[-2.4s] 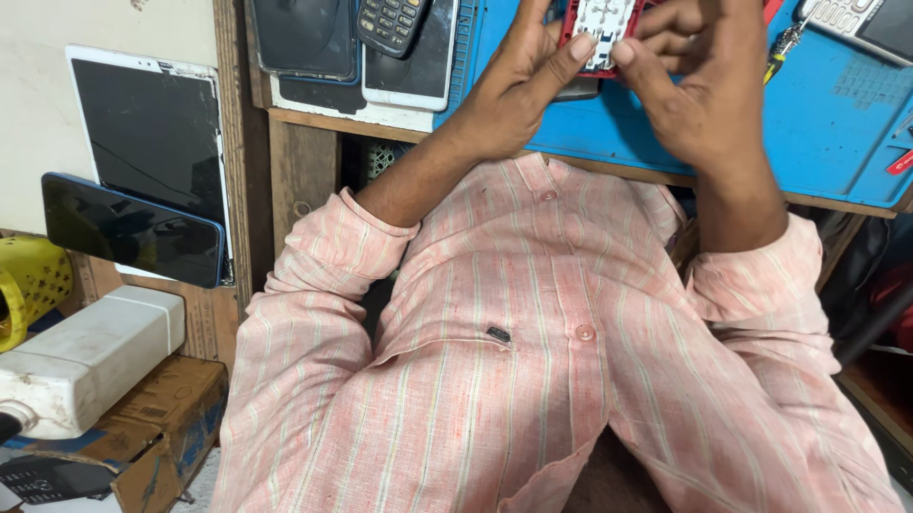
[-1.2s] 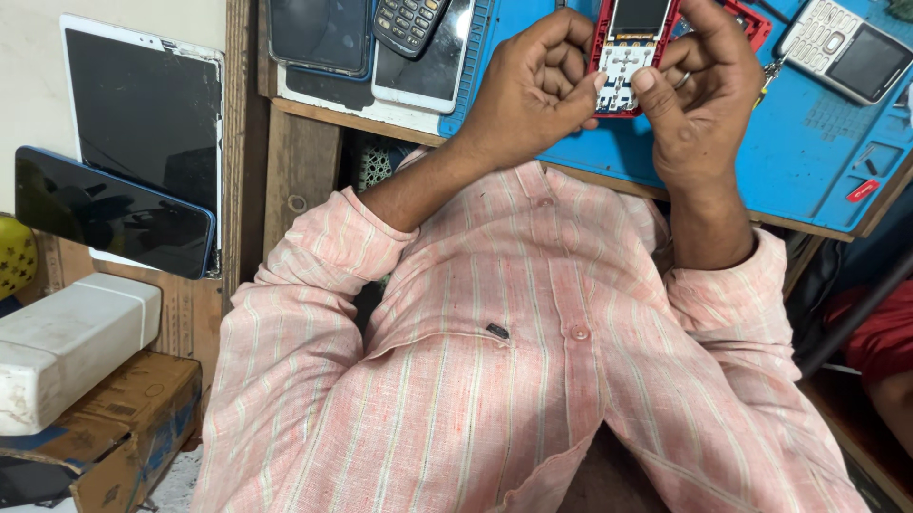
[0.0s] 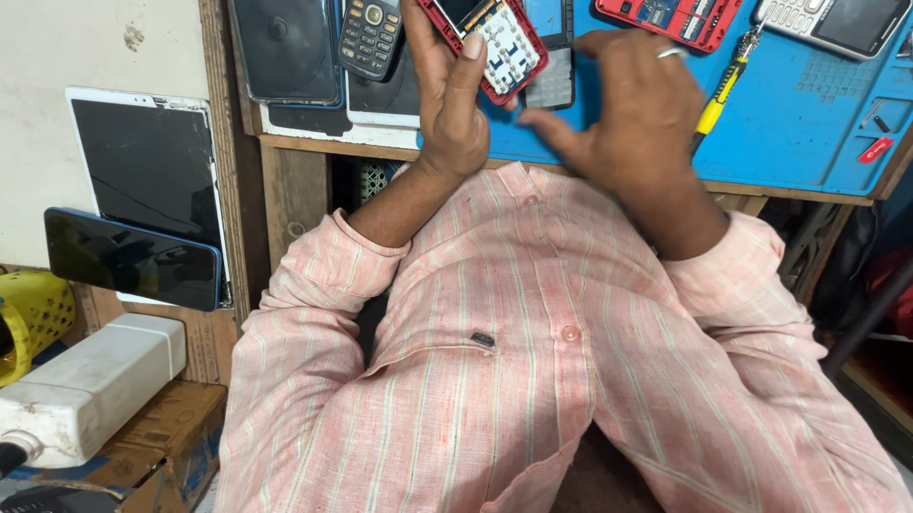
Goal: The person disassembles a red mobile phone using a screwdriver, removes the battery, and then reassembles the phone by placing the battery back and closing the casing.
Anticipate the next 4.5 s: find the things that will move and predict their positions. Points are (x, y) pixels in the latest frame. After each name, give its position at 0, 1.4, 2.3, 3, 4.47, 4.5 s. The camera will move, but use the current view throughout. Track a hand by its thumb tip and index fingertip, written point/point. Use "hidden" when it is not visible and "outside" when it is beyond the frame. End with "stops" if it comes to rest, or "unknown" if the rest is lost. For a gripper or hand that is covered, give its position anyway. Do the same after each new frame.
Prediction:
red mobile phone body: (482, 26) (549, 9) (547, 9) (554, 22) (589, 49) (585, 50)
black phone front cover with keypad: (549, 51) (577, 9) (553, 14) (561, 28) (590, 58) (586, 58)
left hand: (475, 45)/outside (563, 92)/outside (544, 66)/outside (553, 83)/outside (534, 40)/(555, 7) (532, 38)/(553, 7)
right hand: (530, 116)/(590, 57) (626, 55)/(621, 40) (556, 99)/(607, 21) (562, 100)/(616, 18) (609, 89)/(657, 17) (604, 97)/(657, 17)

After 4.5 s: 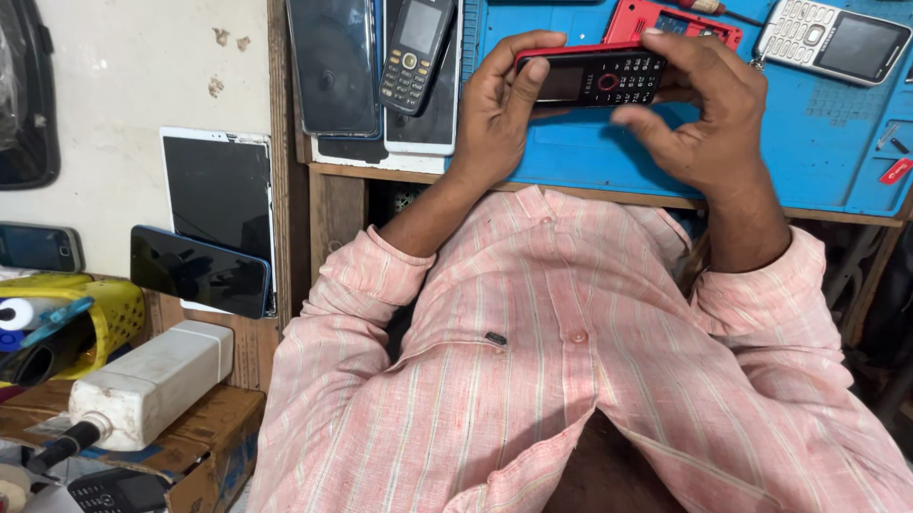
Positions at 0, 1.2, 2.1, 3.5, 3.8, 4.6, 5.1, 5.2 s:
red mobile phone body: (589, 73) (606, 79) (614, 90) (583, 88) (576, 101) (618, 95) (615, 86) (613, 86)
black phone front cover with keypad: (591, 80) (605, 87) (603, 99) (579, 92) (571, 98) hidden hidden hidden
left hand: (541, 66)/(560, 39) (562, 88)/(576, 62) (573, 109)/(584, 82) (550, 82)/(558, 60) (543, 79)/(563, 53) (572, 96)/(580, 54) (569, 101)/(566, 42) (567, 100)/(564, 43)
right hand: (610, 112)/(651, 41) (631, 103)/(662, 52) (622, 97)/(645, 70) (624, 125)/(649, 52) (589, 135)/(610, 93) (642, 81)/(647, 57) (621, 88)/(632, 64) (614, 100)/(629, 65)

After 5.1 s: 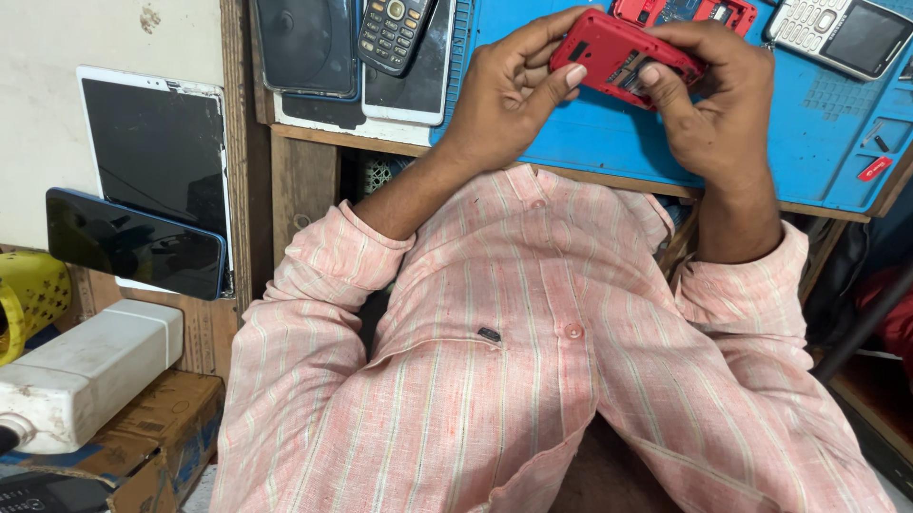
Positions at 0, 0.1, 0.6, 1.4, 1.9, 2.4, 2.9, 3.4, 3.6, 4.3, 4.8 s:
red mobile phone body: (628, 60) (625, 59) (584, 35) (619, 111) (609, 107) (628, 111) stops
yellow and black screwdriver: hidden hidden (721, 118) (812, 86) (600, 18) (759, 32) (738, 40) (732, 70) (728, 76) (721, 80) (757, 60)
left hand: (579, 72)/(584, 2) (577, 70)/(580, 3) (538, 44)/outside (583, 149)/(577, 60) (570, 136)/(551, 107) (609, 94)/(614, 41) (606, 87)/(602, 69) (604, 90)/(599, 74) (602, 86)/(600, 72) (606, 83)/(609, 70) (590, 126)/(612, 37)
right hand: (640, 63)/(653, 37) (631, 76)/(653, 37) (784, 139)/(781, 105) (785, 92)/(813, 67) (635, 21)/outside (754, 41)/(780, 15) (736, 50)/(778, 10) (713, 86)/(765, 48) (708, 93)/(763, 53) (693, 95)/(756, 56) (713, 69)/(888, 76)

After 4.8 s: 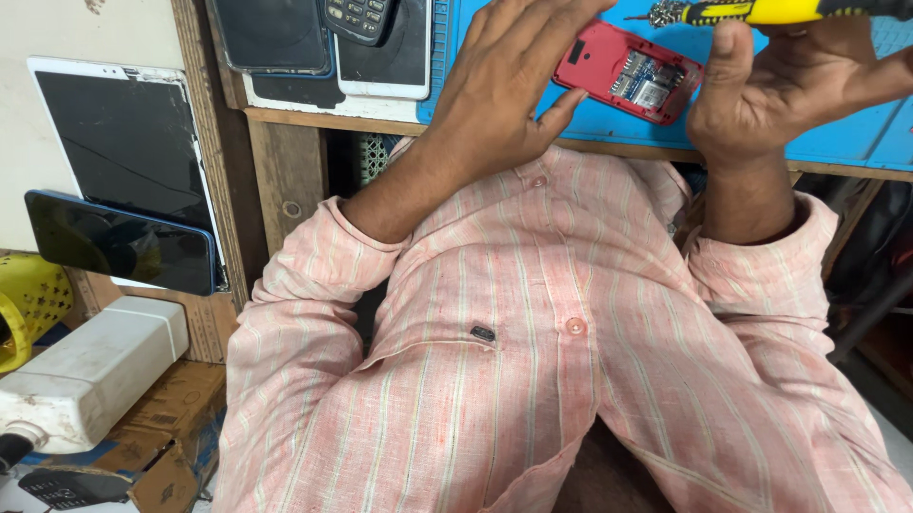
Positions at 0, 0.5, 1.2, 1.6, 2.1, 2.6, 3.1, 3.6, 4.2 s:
red mobile phone body: (628, 71) (612, 86) stops
yellow and black screwdriver: (770, 10) (687, 44) (639, 12) (627, 21) (613, 32) (610, 38) outside outside outside
left hand: (579, 97)/outside (587, 127)/(598, 0) (577, 126)/outside (524, 48)/(523, 9) (431, 51)/(470, 29) (423, 49)/(471, 47) (425, 84)/outside (536, 53)/outside (557, 36)/(544, 19)
right hand: (719, 23)/outside (648, 57)/(794, 33) (602, 62)/outside unknown

